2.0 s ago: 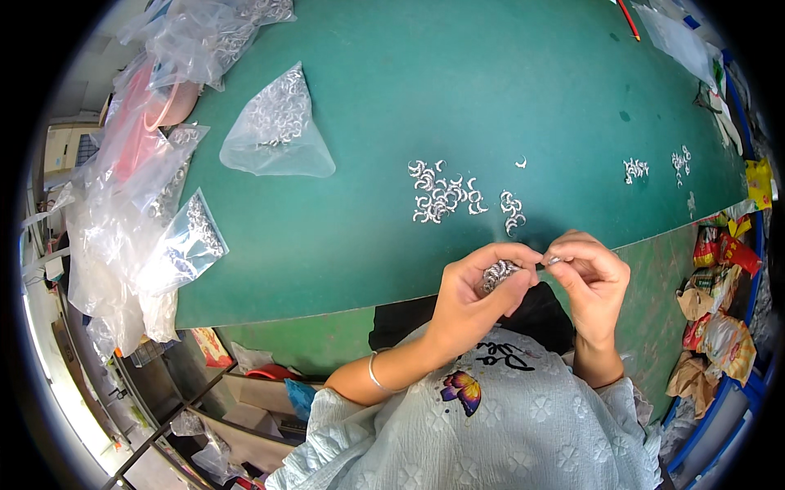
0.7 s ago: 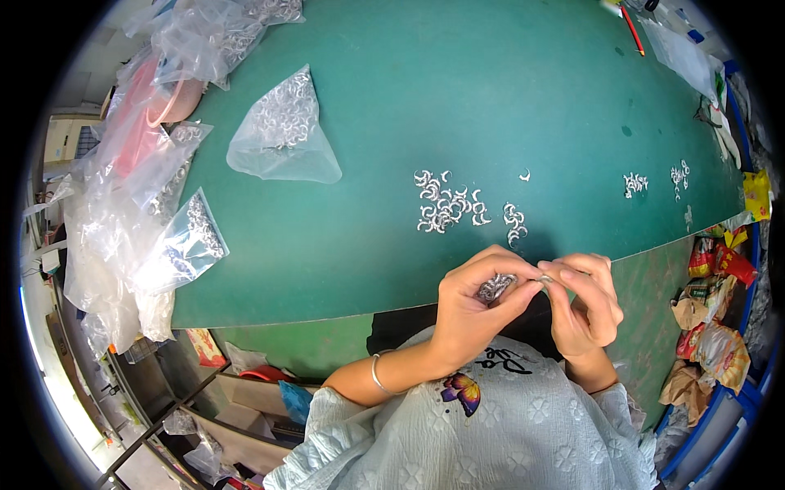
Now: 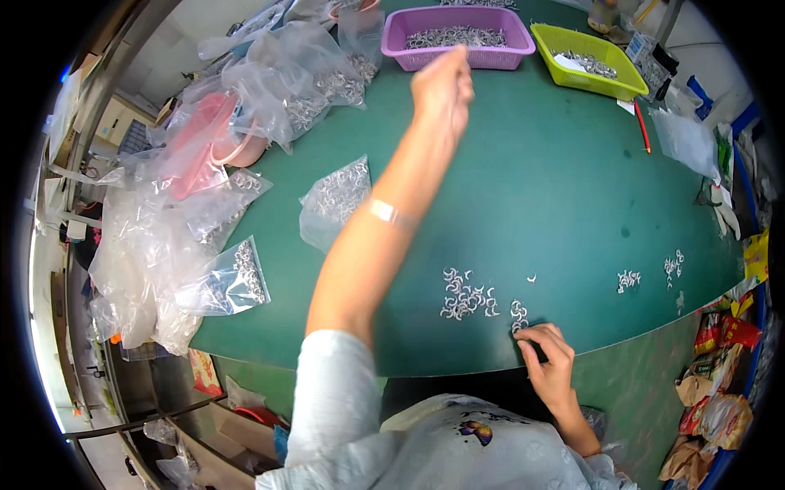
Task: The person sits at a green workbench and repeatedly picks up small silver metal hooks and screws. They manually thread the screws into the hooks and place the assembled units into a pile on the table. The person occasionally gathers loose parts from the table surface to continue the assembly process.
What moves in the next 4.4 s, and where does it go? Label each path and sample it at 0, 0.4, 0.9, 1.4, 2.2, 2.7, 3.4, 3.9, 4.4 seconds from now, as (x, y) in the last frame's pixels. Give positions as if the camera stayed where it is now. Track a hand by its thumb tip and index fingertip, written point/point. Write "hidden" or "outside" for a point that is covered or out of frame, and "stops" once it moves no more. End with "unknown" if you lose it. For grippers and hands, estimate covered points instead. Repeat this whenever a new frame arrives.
bunch of silver hooks: (491, 257) (482, 200) (486, 270) (486, 339) (470, 349) (474, 343) (483, 347) (488, 352) (489, 343)
small silver hook: (531, 278) (531, 278) (536, 281) (518, 330) hidden hidden hidden hidden hidden
small silver hook: hidden hidden hidden hidden hidden (528, 306) (513, 345) hidden hidden
small silver hook: hidden hidden hidden hidden hidden hidden hidden (529, 307) (521, 334)
left hand: (462, 48)/(463, 57) (495, 165)/(506, 179) (488, 310)/(502, 311) (516, 340)/(518, 327) (474, 311)/(487, 314) (495, 328)/(507, 327) (509, 345)/(506, 346) (490, 340)/(494, 348) (515, 341)/(516, 329)
right hand: (521, 344)/(523, 336) (558, 301)/(563, 283) (540, 285)/(543, 279) (525, 335)/(532, 318) (530, 322)/(539, 306) (533, 314)/(534, 302) (537, 329)/(541, 313) (536, 315)/(538, 307) (524, 337)/(527, 332)

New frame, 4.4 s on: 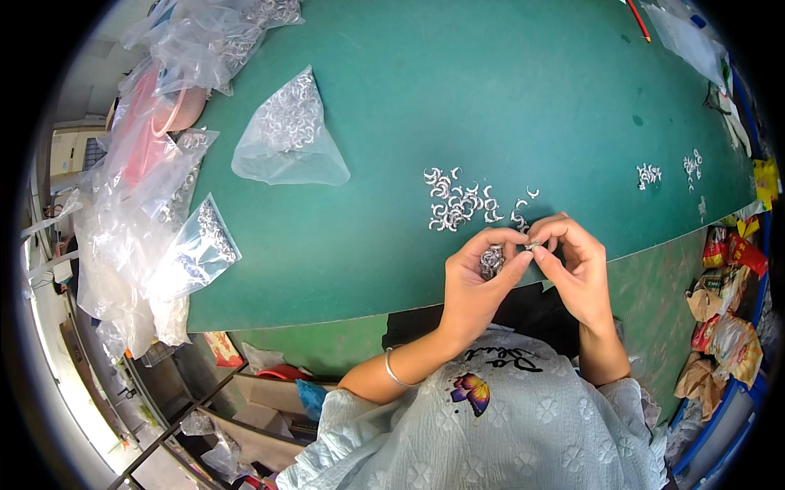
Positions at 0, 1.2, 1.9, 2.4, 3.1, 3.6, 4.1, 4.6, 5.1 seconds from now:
small silver hook: (520, 203) (520, 203) (527, 205) (528, 247) hidden hidden hidden hidden hidden
small silver hook: hidden hidden hidden hidden (535, 235) (535, 255) hidden hidden hidden
small silver hook: hidden hidden hidden hidden hidden hidden (531, 231) (533, 250) (520, 256)
left hand: (524, 256)/(523, 241) (524, 251)/(524, 235) (499, 246)/(507, 240) (520, 253)/(523, 244) (488, 244)/(500, 234) (529, 266)/(528, 248) (499, 264)/(501, 262) (526, 264)/(524, 250) (510, 253)/(517, 253)
right hand: (535, 250)/(538, 243) (537, 244)/(545, 229) (535, 205)/(539, 200) (530, 247)/(535, 244) (543, 243)/(545, 229) (541, 259)/(540, 246) (536, 242)/(541, 226) (537, 254)/(545, 242) (543, 242)/(548, 227)

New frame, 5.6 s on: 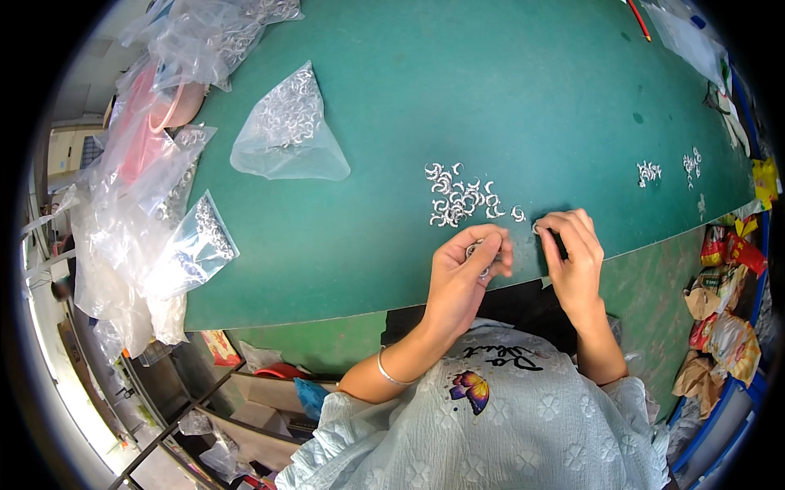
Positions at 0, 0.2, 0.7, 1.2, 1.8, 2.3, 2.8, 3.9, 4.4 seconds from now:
bunch of silver hooks: (480, 258) (483, 259) (493, 257) (493, 261) (493, 255) (497, 261) (493, 268) (488, 269) (472, 258)
small silver hook: (520, 217) (520, 217) (520, 217) (520, 217) (539, 233) (539, 252) hidden hidden hidden
small silver hook: hidden hidden hidden hidden hidden hidden hidden (499, 210) (509, 247)
left hand: (493, 242)/(506, 234) (498, 238)/(512, 232) (522, 252)/(523, 237) (511, 244)/(519, 245) (503, 248)/(516, 233) (507, 248)/(520, 241) (500, 247)/(508, 249) (498, 256)/(510, 252) (501, 251)/(502, 238)
right hand: (538, 237)/(545, 225) (548, 231)/(555, 222) (543, 245)/(549, 238) (536, 229)/(543, 210) (545, 235)/(542, 227) (548, 246)/(541, 240) (527, 225)/(535, 212) (514, 222)/(516, 205) (518, 250)/(523, 242)

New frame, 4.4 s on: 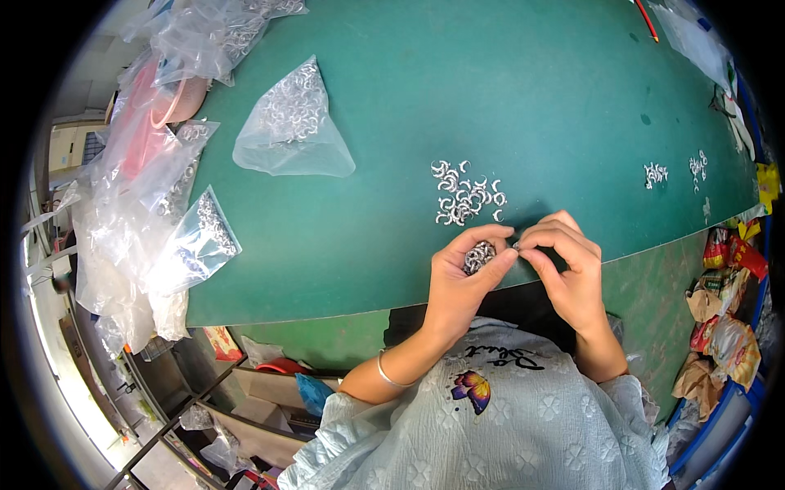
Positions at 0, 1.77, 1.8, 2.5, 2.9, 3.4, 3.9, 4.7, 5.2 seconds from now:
small silver hook: (497, 216) (515, 251) (514, 251) hidden hidden hidden hidden hidden hidden
small silver hook: hidden hidden hidden (518, 200) (528, 215) (524, 244) (528, 259) hidden hidden
small silver hook: hidden hidden hidden hidden (512, 207) (512, 207) (512, 207) (527, 208) (520, 251)
left hand: (508, 251)/(509, 237) (505, 250)/(508, 241) (503, 249)/(508, 242) (487, 247)/(498, 238) (497, 242)/(506, 234) (514, 251)/(515, 235) (525, 269)/(530, 247) (487, 235)/(508, 243) (513, 258)/(511, 248)
right hand: (525, 250)/(531, 242) (522, 249)/(522, 228) (524, 247)/(524, 226) (525, 206)/(524, 195) (537, 223)/(533, 205) (529, 249)/(526, 233) (531, 254)/(536, 245) (532, 210)/(530, 197) (527, 247)/(524, 226)

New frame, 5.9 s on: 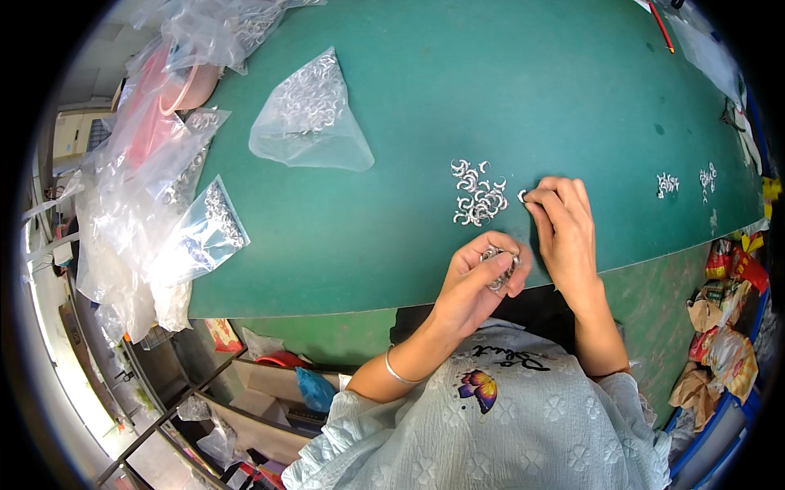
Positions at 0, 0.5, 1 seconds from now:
small silver hook: (521, 196) (524, 195) (524, 241)
left hand: (506, 255)/(515, 256) (495, 236)/(518, 243) (506, 241)/(524, 239)
right hand: (532, 209)/(533, 197) (529, 203)/(529, 184) (532, 247)/(534, 242)

